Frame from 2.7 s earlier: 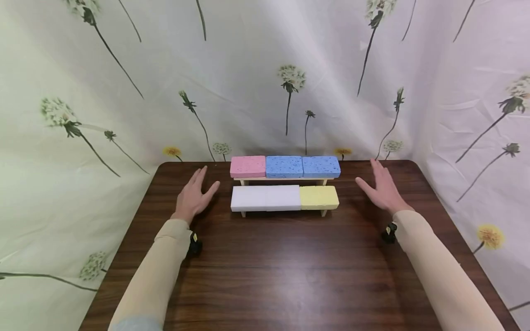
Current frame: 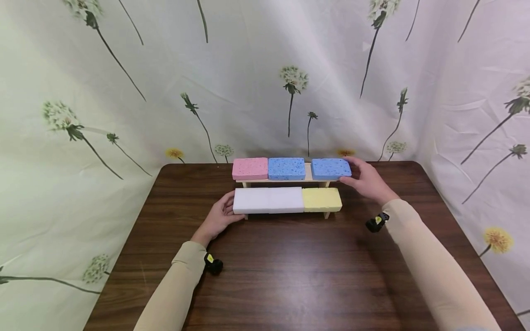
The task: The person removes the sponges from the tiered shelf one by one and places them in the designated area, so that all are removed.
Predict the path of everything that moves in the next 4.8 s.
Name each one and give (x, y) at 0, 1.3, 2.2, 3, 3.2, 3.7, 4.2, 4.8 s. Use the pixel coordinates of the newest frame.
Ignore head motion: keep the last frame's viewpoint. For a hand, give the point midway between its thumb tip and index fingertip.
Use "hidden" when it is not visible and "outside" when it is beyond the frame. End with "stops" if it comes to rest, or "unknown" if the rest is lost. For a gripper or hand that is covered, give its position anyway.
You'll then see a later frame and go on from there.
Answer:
blue sponge: (331, 168) (350, 170) (356, 180) (349, 189) stops
right hand: (331, 168) (350, 170) (355, 179) (348, 186) (348, 186) (347, 187) (346, 186) (345, 176)

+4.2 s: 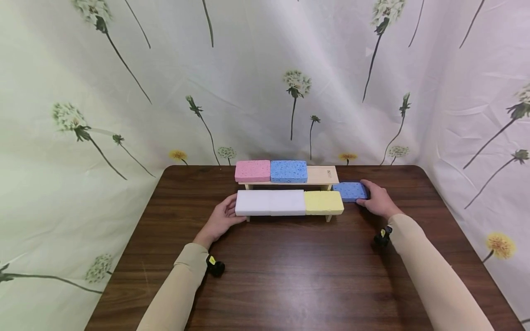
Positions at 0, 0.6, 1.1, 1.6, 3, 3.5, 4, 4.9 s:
blue sponge: (289, 171) (289, 171) (289, 171) (289, 171) (289, 171) (290, 170) (294, 170) (312, 169)
right hand: (348, 189) (347, 179) (323, 170) (310, 170) (290, 169) (290, 170) (294, 169) (312, 168)

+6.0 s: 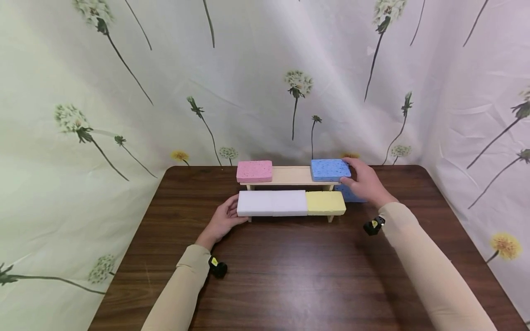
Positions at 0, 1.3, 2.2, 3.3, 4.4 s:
blue sponge: (330, 169) (346, 170) (363, 171) (382, 181) (387, 193)
right hand: (332, 168) (349, 167) (366, 169) (383, 179) (389, 191)

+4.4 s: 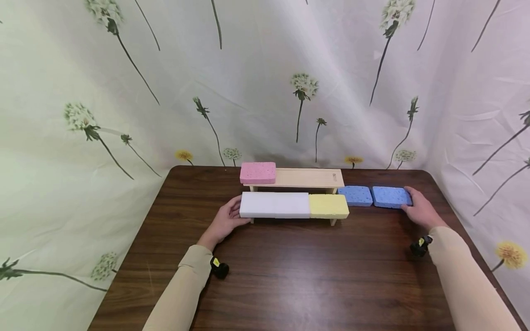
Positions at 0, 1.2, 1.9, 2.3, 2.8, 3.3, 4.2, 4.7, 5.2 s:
right hand: (393, 195) (389, 195) (379, 189) (368, 186) (356, 184) (346, 182) (331, 181) (325, 177) (315, 177)

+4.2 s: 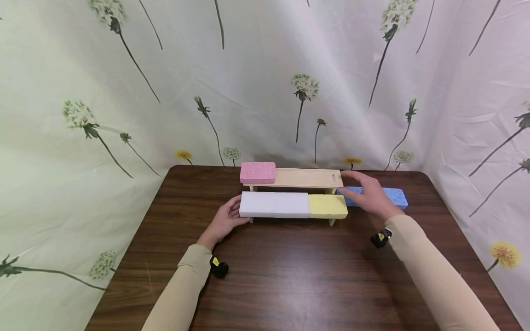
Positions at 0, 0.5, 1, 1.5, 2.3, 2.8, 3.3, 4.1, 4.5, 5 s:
right hand: (330, 181) (324, 178) (315, 177) (303, 177) (284, 178) (273, 177) (268, 174) (260, 171) stops

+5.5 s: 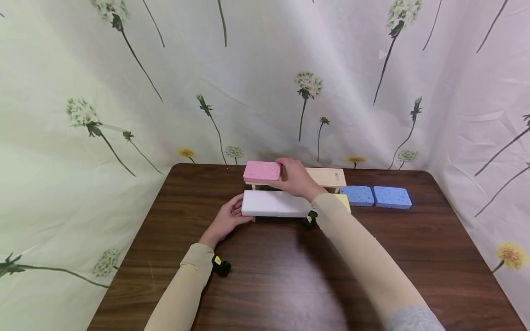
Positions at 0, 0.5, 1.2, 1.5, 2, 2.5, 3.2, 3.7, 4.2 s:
pink sponge: (262, 172) (265, 174) (275, 177) (282, 178) (295, 177) (308, 178) (329, 179) (344, 182) (353, 186)
right hand: (261, 173) (265, 174) (276, 177) (282, 177) (295, 177) (308, 179) (329, 180) (344, 183) (354, 187)

